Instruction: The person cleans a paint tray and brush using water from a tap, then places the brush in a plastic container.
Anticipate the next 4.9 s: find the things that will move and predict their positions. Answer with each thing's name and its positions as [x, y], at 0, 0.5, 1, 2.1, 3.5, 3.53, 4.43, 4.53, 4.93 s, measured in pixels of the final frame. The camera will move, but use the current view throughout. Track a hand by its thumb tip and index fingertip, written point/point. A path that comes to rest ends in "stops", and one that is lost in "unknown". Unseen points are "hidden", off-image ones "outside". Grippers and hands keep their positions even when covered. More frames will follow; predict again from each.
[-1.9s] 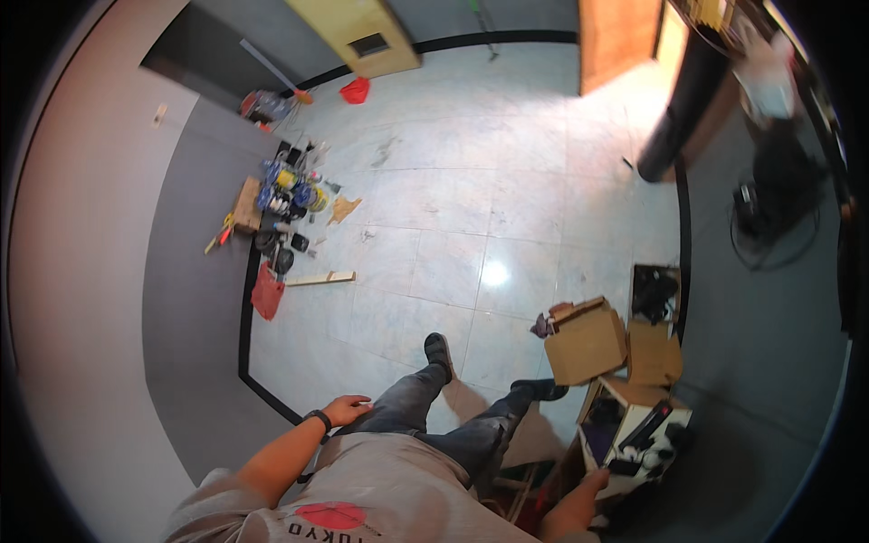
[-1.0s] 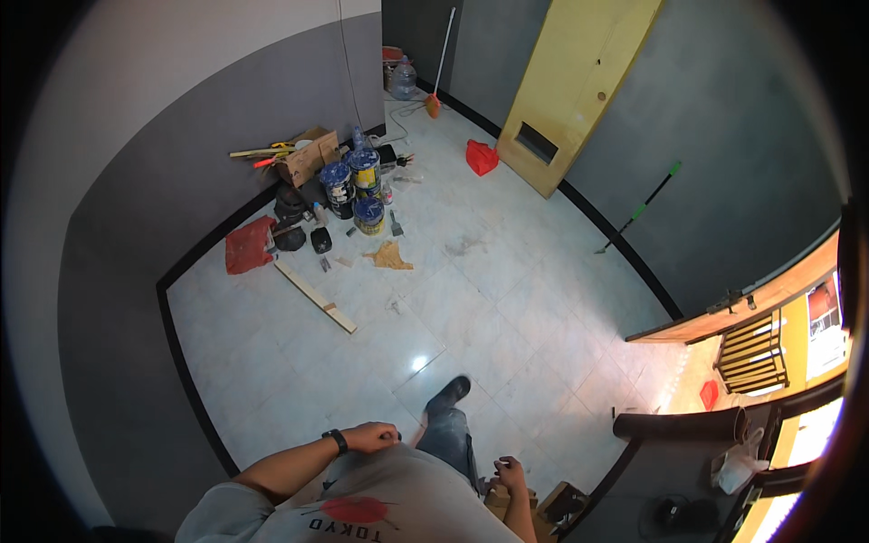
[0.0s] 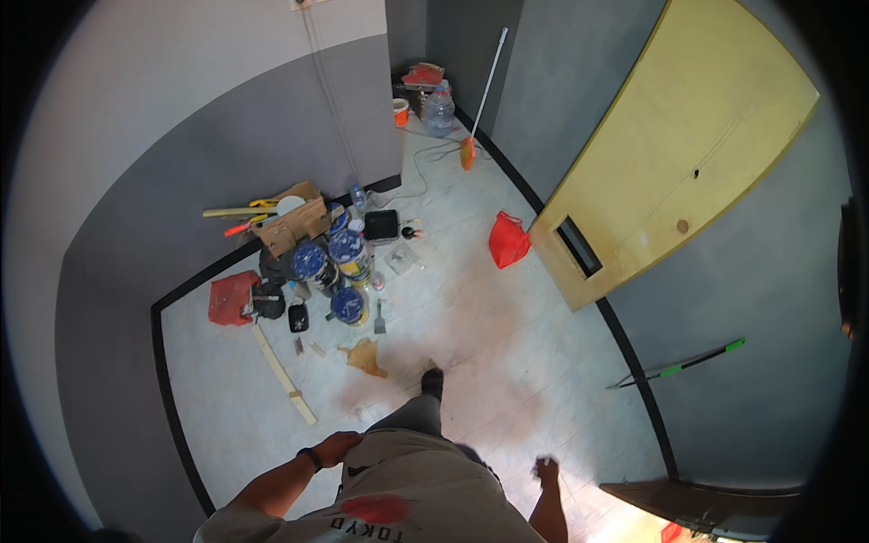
orange broom with white handle: [482, 105] [482, 105] [482, 105] [485, 105] [317, 144] [323, 146] [344, 115] [367, 117] [416, 88]
left hand: [359, 437]/[366, 444] [387, 268]/[383, 280] [416, 274]/[422, 289] [391, 89]/[393, 93] [397, 21]/[389, 33] [396, 21]/[389, 34] [384, 15]/[375, 22] [381, 16]/[371, 22] [417, 60]/[404, 67]
right hand: [536, 458]/[536, 459] [539, 408]/[534, 413] [570, 148]/[571, 148] [497, 100]/[498, 101] [341, 131]/[342, 135] [347, 129]/[348, 133] [378, 102]/[372, 104] [395, 101]/[392, 103] [453, 65]/[445, 71]

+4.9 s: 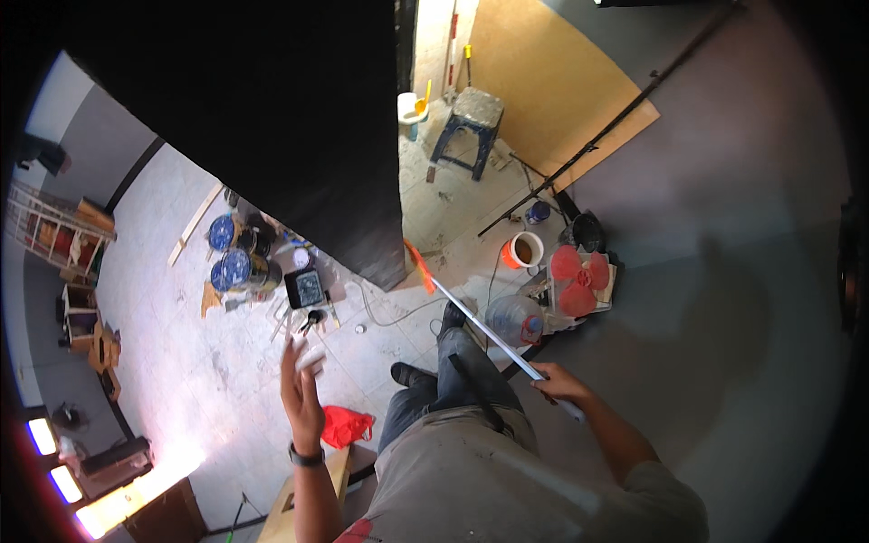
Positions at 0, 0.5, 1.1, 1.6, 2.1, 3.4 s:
orange broom with white handle: [467, 315] [447, 343] [481, 348] [478, 401] [458, 450] [435, 450]
left hand: [306, 370]/[287, 341] [357, 425]/[347, 405] [370, 410]/[362, 388] [296, 394]/[300, 370] [284, 386]/[284, 359] [246, 441]/[244, 421]
right hand: [529, 385]/[521, 366] [476, 382]/[476, 378] [516, 391]/[517, 391] [483, 456]/[482, 440] [498, 487]/[490, 477] [423, 428]/[412, 428]

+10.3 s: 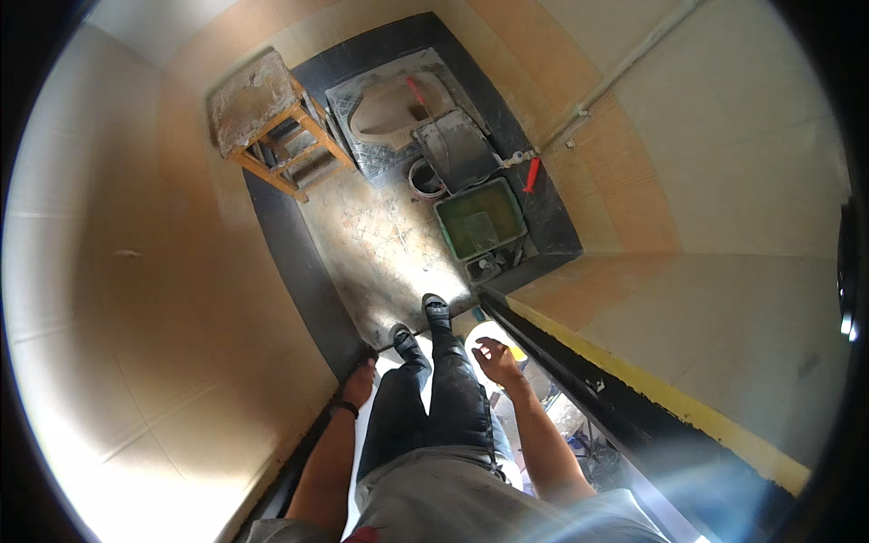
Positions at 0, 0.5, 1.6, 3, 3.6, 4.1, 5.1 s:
clear rectangular plastic container: hidden hidden hidden [423, 181] [421, 186] [418, 181] [408, 206]
left hand: [372, 362]/[375, 372] [369, 352]/[374, 364] [381, 333]/[379, 347] [381, 225]/[386, 226] [383, 228]/[385, 224] [381, 234]/[384, 229] [389, 216]/[392, 212]
right hand: [474, 352]/[478, 343] [493, 389]/[500, 384] [612, 385]/[635, 381] [472, 174]/[478, 173] [431, 182]/[432, 182] [431, 174]/[433, 172] [439, 222]/[436, 216]

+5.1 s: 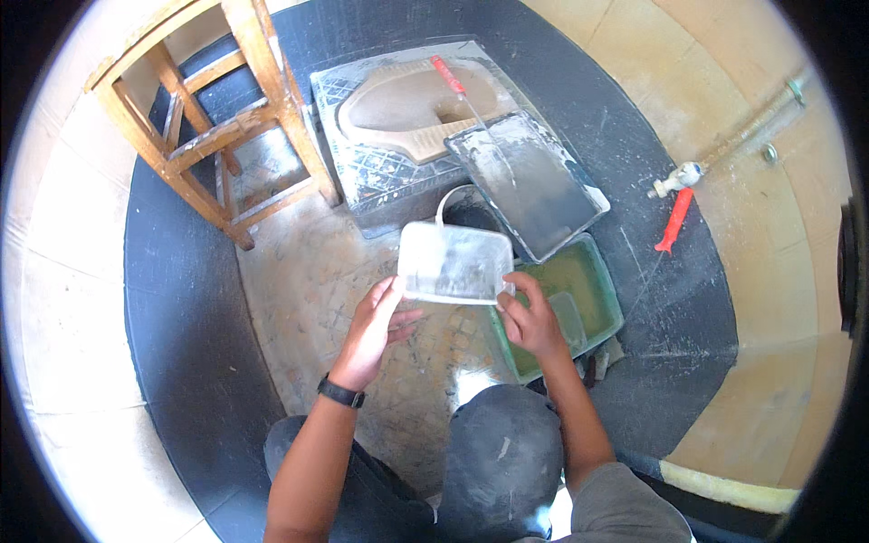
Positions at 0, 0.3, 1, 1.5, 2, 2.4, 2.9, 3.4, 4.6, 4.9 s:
clear rectangular plastic container: [455, 263] [500, 258] [560, 248] [615, 219] [600, 216] [592, 227] [578, 229] [592, 233] [583, 247] [594, 259]
white tap with metal lever: [683, 176] [683, 176] [672, 178] [668, 167] [674, 172] stops
left hand: [398, 286]/[401, 278] [448, 261]/[448, 255] [516, 238]/[502, 240] [585, 210]/[567, 215] [587, 234]/[560, 210] [563, 245]/[559, 234] [559, 255]/[560, 241] [579, 261]/[564, 234] [548, 255]/[540, 235] [560, 240]/[546, 253]
right hand: [504, 308]/[500, 295] [594, 267]/[626, 241] [676, 182]/[675, 161] [703, 180]/[691, 176] [594, 229]/[600, 217] [612, 226]/[608, 223] [605, 249]/[611, 242] [586, 251]/[586, 245] [582, 265]/[584, 253] [606, 255]/[606, 250]

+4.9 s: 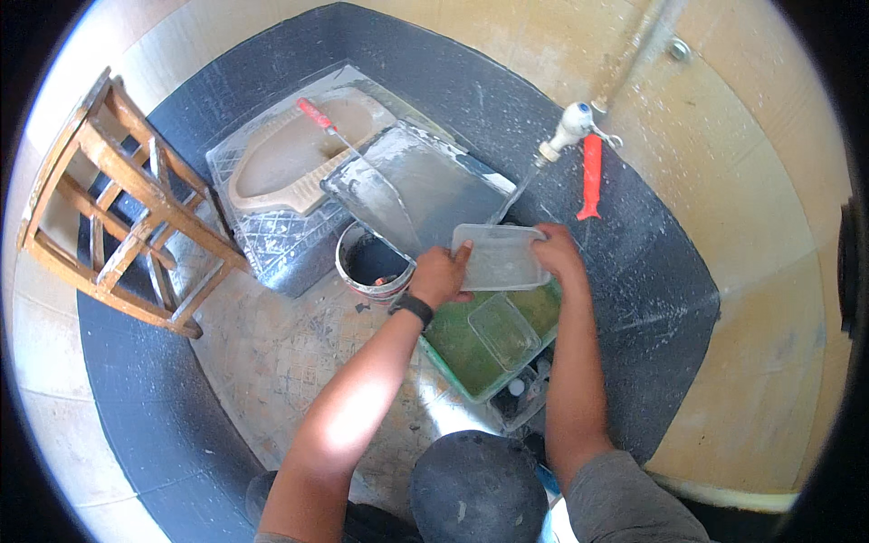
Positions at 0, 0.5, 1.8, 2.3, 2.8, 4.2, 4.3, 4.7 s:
clear rectangular plastic container: [501, 257] [512, 236] [478, 217] [501, 241] [464, 242] [232, 371] [229, 375] [239, 373]
paint-stained dark paint tray: [415, 190] [415, 190] [415, 190] [415, 190] [415, 190] [408, 200] stops
left hand: [460, 246]/[454, 265] [476, 249]/[470, 245] [449, 244]/[435, 222] [463, 244]/[463, 237] [442, 220]/[435, 217] [255, 392]/[213, 356] [253, 394]/[211, 359] [258, 401]/[217, 361]
right hand: [526, 242]/[527, 235] [551, 225]/[545, 229] [512, 224]/[517, 225] [546, 242]/[547, 226] [479, 250]/[491, 249] [452, 244]/[459, 231] [450, 251]/[461, 230] [450, 253]/[471, 229]

